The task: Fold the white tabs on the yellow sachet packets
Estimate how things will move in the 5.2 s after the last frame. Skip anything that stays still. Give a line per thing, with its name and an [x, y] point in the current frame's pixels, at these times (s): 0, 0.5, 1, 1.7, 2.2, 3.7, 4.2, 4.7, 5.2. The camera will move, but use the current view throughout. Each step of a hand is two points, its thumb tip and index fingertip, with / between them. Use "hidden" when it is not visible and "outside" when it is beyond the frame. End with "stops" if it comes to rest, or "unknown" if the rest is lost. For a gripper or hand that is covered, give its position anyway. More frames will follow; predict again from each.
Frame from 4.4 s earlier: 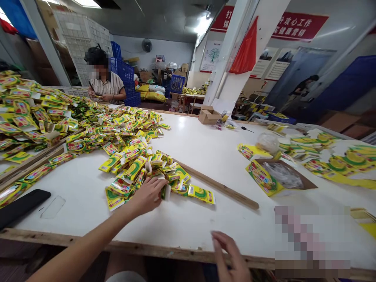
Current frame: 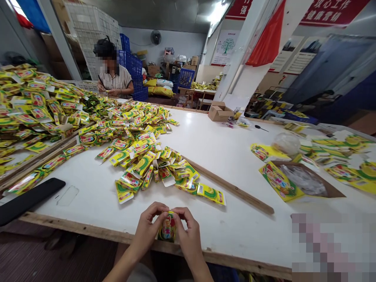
yellow sachet packet: [130, 181] [132, 183] [135, 186] [171, 225] [170, 226] hidden hidden hidden hidden
yellow sachet packet: [124, 192] [124, 192] [124, 192] [124, 192] [124, 192] [130, 196] [165, 225] [161, 221] [161, 222]
left hand: [167, 212]/[169, 211] [135, 187]/[134, 180] [134, 189]/[134, 190] [169, 216]/[174, 214] [171, 213]/[174, 212] [125, 206]/[129, 201] [159, 209]/[157, 204] [160, 211]/[160, 206] [163, 210]/[164, 208]

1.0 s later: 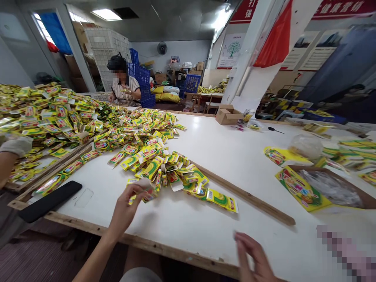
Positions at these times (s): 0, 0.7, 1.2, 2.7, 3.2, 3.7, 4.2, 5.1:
yellow sachet packet: [144, 190] [180, 230] [178, 231] hidden hidden hidden hidden hidden
yellow sachet packet: [135, 193] [135, 193] [135, 193] [139, 198] [173, 227] [169, 224] [169, 224] [172, 221]
left hand: [143, 192]/[143, 193] [178, 221]/[182, 219] [179, 218]/[182, 217] [134, 209]/[138, 204] [167, 213]/[165, 208] [169, 215]/[169, 210] [171, 215]/[172, 213] [170, 212]/[172, 213]
right hand: [238, 244]/[235, 238] [188, 220]/[183, 221] [187, 222]/[183, 218] [238, 243]/[236, 236] [182, 229]/[180, 222] [181, 216]/[180, 211] [178, 215]/[177, 214] [178, 212]/[178, 216]

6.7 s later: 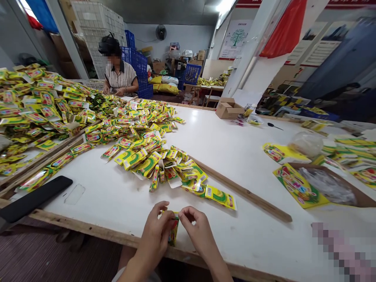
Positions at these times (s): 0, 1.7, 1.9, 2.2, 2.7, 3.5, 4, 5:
yellow sachet packet: [154, 179] [153, 178] [153, 189] [185, 210] [177, 232] stops
left hand: [169, 220]/[176, 218] [154, 185]/[152, 177] [148, 196]/[145, 189] [175, 238]/[178, 220] [174, 222]/[176, 214] [176, 217]/[177, 214] [175, 214]/[177, 214] [173, 216]/[168, 198]

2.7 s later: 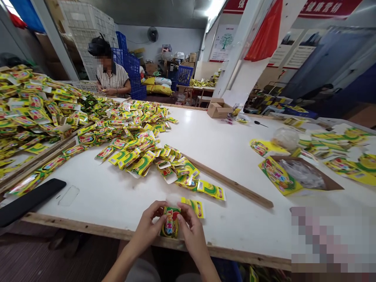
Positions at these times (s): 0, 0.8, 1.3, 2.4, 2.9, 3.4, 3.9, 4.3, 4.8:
yellow sachet packet: [142, 164] [142, 164] [142, 164] [142, 164] [143, 164] [138, 181] [157, 230] [164, 229] [162, 242]
left hand: [168, 214]/[170, 206] [169, 209]/[171, 206] [169, 206]/[171, 207] [168, 209]/[162, 193] [133, 171]/[125, 167] [121, 185]/[115, 178] [141, 193]/[134, 184] [160, 207]/[156, 193] [166, 225]/[164, 216]

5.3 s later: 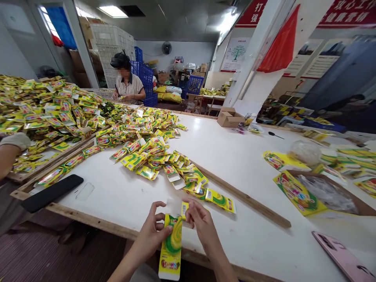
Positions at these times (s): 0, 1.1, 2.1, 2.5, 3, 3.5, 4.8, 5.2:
yellow sachet packet: [171, 245] [173, 237] [172, 236] [173, 230] [172, 229] [180, 218] stops
left hand: [174, 225]/[168, 208] [174, 219]/[170, 206] [173, 216]/[173, 208] [170, 211]/[171, 207] [169, 211]/[172, 207] [177, 222]/[179, 216] [177, 225]/[178, 220] [177, 226]/[180, 218]
right hand: [189, 202]/[183, 202] [177, 222]/[174, 208] [181, 216]/[178, 207] [185, 225]/[183, 209] [180, 232]/[174, 216] [180, 223]/[179, 221] [178, 223]/[178, 218] [182, 221]/[188, 208]

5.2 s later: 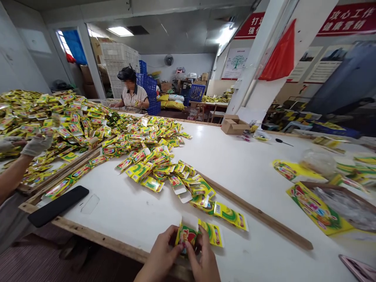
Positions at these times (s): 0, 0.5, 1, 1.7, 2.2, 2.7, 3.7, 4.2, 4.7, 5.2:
yellow sachet packet: [186, 237] [184, 245] stops
left hand: [185, 246]/[188, 236] [184, 244]/[183, 223] [184, 238]/[182, 230] [183, 229]/[183, 227] [182, 224]/[182, 226] [182, 222]/[182, 224] [181, 224]/[183, 224] [183, 228]/[184, 225] [181, 220]/[184, 226] [181, 224]/[185, 227]
right hand: [190, 240]/[196, 224] [191, 244]/[194, 223] [189, 232]/[187, 231] [188, 232]/[186, 229] [188, 227]/[186, 226] [187, 224]/[186, 226] [187, 229]/[186, 227] stops

